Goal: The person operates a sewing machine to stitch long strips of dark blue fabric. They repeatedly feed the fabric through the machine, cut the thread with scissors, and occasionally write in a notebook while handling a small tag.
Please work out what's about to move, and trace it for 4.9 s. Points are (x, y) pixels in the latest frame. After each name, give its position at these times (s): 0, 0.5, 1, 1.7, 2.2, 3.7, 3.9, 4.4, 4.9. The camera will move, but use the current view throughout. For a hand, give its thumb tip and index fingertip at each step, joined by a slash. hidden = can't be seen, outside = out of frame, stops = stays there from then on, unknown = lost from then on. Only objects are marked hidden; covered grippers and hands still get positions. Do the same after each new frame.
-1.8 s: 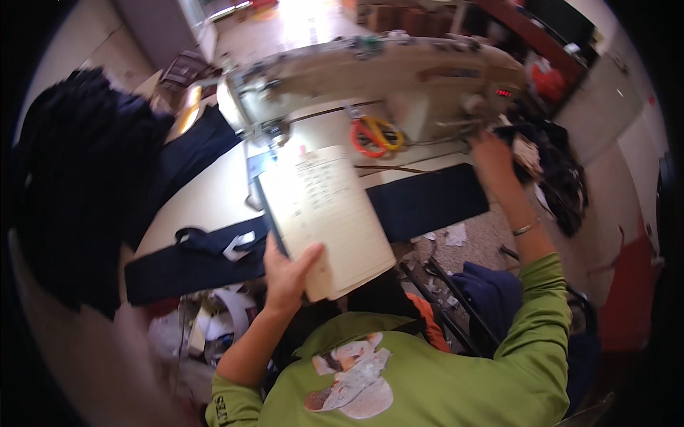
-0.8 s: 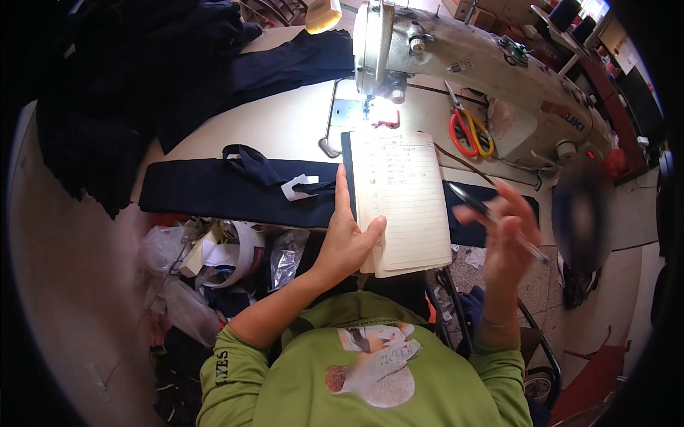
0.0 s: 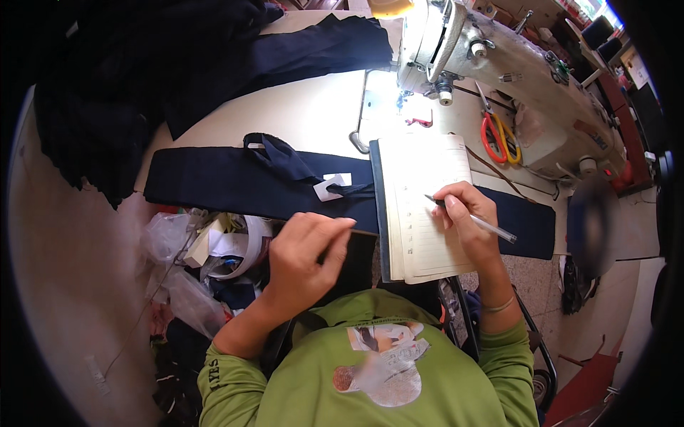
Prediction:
ballpoint pen: (471, 218) (474, 219) (470, 221) (468, 222) (468, 222) (448, 265) (446, 262) (456, 246) (480, 238)
dark fabric tie with white tag: (312, 179) (323, 182) (317, 174) (323, 159) (351, 168) (348, 168) (343, 161) stops
left hand: (341, 230)/(348, 220) (333, 208)/(333, 202) (332, 207)/(348, 192) (311, 158)/(301, 154) (353, 158)/(351, 179) (353, 194)/(350, 182) (415, 262)/(422, 241) (406, 250)/(417, 222) (412, 243)/(422, 219)
right hand: (445, 200)/(435, 199) (441, 202)/(444, 201) (437, 206)/(438, 204) (435, 208)/(437, 206) (434, 209)/(434, 206) (434, 264)/(436, 237) (441, 246)/(436, 230) (433, 253)/(454, 217) (479, 220)/(479, 207)

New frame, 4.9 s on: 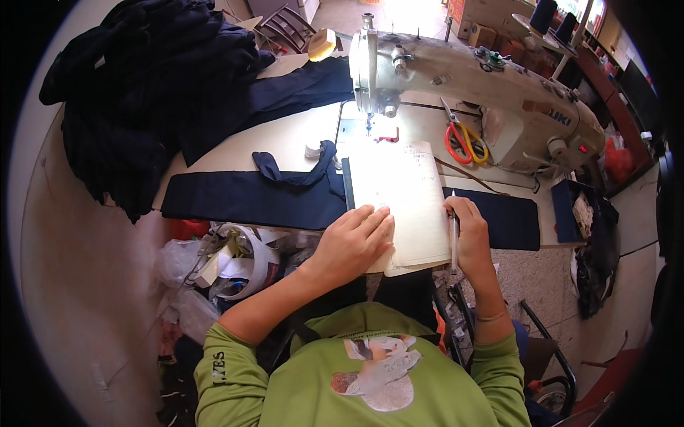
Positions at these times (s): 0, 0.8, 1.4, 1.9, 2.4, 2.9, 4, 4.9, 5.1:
lined paper notebook: (398, 203) (425, 204) (421, 198) (396, 196) (489, 205) (438, 192) (436, 193) (436, 193) (429, 201)
ballpoint pen: (453, 235) (508, 245) (464, 256) (465, 251) (524, 292) (408, 265) (371, 232) (396, 237) (467, 204)
dark fabric tie with white tag: (310, 175) (310, 175) (310, 175) (310, 175) (310, 175) (307, 164) (324, 175) (349, 179) (362, 173)
left hand: (385, 243)/(390, 219) (414, 263)/(427, 232) (404, 260)/(413, 232) (395, 251)/(402, 234) (297, 154)/(306, 138) (306, 175)/(308, 175) (329, 193)/(330, 182) (350, 211)/(358, 181) (368, 206)/(374, 173)
right hand: (450, 218)/(447, 205) (498, 225)/(514, 209) (437, 238)/(450, 231) (424, 233)/(445, 218) (507, 264)/(527, 253) (420, 239)/(412, 221) (360, 216)/(357, 199) (388, 213)/(377, 190) (459, 184)/(465, 171)

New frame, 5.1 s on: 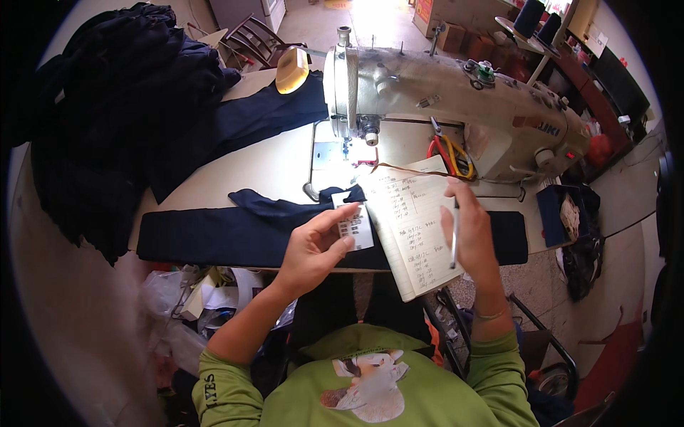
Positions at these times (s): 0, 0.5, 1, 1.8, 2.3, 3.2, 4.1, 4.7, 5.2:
lined paper notebook: (415, 226) (422, 225) (420, 241) stops
ballpoint pen: (454, 226) (455, 171) (468, 176) (468, 200) (469, 201) (436, 202) (442, 196) (472, 274) (464, 299)
dark fabric tie with white tag: (344, 213) (373, 210) (370, 207) (378, 198) (372, 196) (355, 199) (354, 198) (355, 190) (350, 193)
left hand: (352, 240)/(355, 204) (381, 240)/(379, 207) (378, 238)/(374, 207) (381, 234)/(385, 210) (374, 231)/(376, 209) (377, 229)/(367, 200) (377, 227)/(368, 199) (380, 224)/(359, 186) (377, 227)/(348, 182)
right hand: (445, 206)/(451, 193) (434, 165)/(440, 156) (442, 155)/(444, 162) (438, 177)/(448, 195) (437, 178)/(448, 196) (404, 193)/(404, 201) (417, 176)/(417, 179) (453, 259)/(471, 257) (446, 279)/(460, 282)

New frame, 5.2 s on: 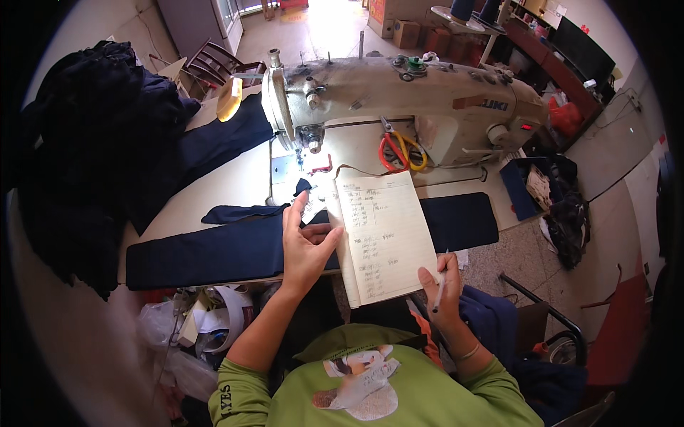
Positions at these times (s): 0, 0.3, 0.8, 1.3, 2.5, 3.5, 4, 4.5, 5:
lined paper notebook: (385, 237) (401, 238) (562, 195) (539, 182) stops
ballpoint pen: (440, 286) (451, 304) (565, 260) (570, 221) hidden hidden hidden hidden hidden
dark fabric tie with white tag: (305, 200) (313, 201) (308, 217) (305, 217) (312, 272) hidden hidden hidden hidden
long dark blue fabric strip: (267, 248) (267, 248) (267, 248) (267, 248) (267, 248) (267, 248) (267, 248) (267, 248) (316, 254)
left hand: (340, 229)/(307, 190) (342, 232)/(315, 195) (321, 240)/(320, 209) (317, 237)/(317, 218) (322, 280)/(310, 238) (144, 254)/(131, 244) (132, 267)/(130, 268) (183, 235)/(181, 230) (273, 249)/(251, 249)
right hand: (418, 269)/(434, 270) (432, 280)/(450, 282) (572, 237)/(577, 250) (564, 202)/(572, 214) (345, 276)/(316, 269) (454, 214)/(457, 191) (452, 216)/(450, 194) (374, 244)/(373, 206) (458, 219)/(461, 196)

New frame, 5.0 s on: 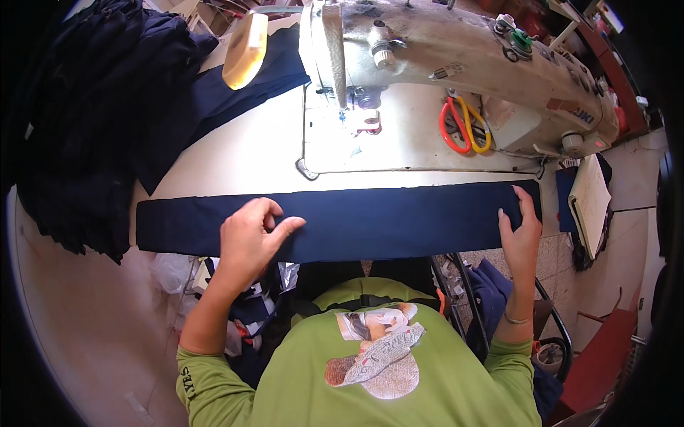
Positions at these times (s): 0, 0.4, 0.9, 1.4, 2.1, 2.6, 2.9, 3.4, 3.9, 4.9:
long dark blue fabric strip: (347, 224) (347, 224) (268, 198) (252, 186) (254, 188) (253, 188) (255, 186) (257, 177) (256, 176) (253, 171)
left hand: (301, 222)/(275, 218) (332, 234)/(324, 220) (134, 178)/(128, 175) (319, 167)/(313, 151) (335, 145)/(326, 140) (337, 148)/(326, 142) (324, 173)/(341, 151) (326, 162)/(342, 142) (321, 168)/(340, 141) (329, 175)/(343, 163)
right hand: (504, 213)/(513, 188) (398, 217)/(389, 167) (357, 173)/(351, 153) (371, 166)/(348, 157) (361, 171)/(359, 159) (369, 170)/(355, 159) (369, 167)/(354, 155) (372, 161)/(357, 147) stops

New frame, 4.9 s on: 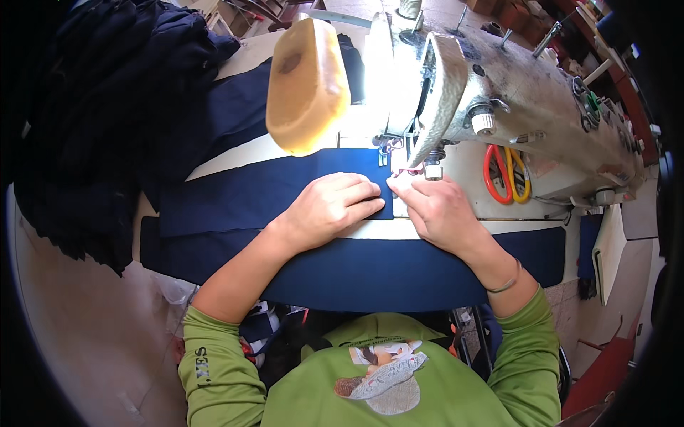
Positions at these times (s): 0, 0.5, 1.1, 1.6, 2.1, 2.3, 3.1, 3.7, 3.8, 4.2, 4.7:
long dark blue fabric strip: (273, 194) (269, 188) (269, 181) (264, 174) (266, 171) (265, 170) (257, 174) (240, 185) (241, 179) (236, 179) (212, 87)
left hand: (363, 214)/(380, 203) (364, 215)/(378, 202) (362, 204)/(376, 188) (359, 192)/(378, 166) (353, 191)/(371, 163) (355, 189)/(372, 160) (333, 178)/(345, 149) (266, 199)/(275, 185) (244, 191)/(250, 177) (223, 204)/(226, 174) (149, 143)/(146, 120)
right hand: (408, 200)/(393, 185) (406, 210)/(392, 199) (408, 209)/(392, 194) (410, 204)/(395, 187) (411, 204)/(395, 186) (411, 204)/(396, 186) (410, 201)/(395, 187) (335, 203)/(321, 184) (322, 191)/(312, 179) (309, 193)/(301, 181) (330, 75)/(320, 53)

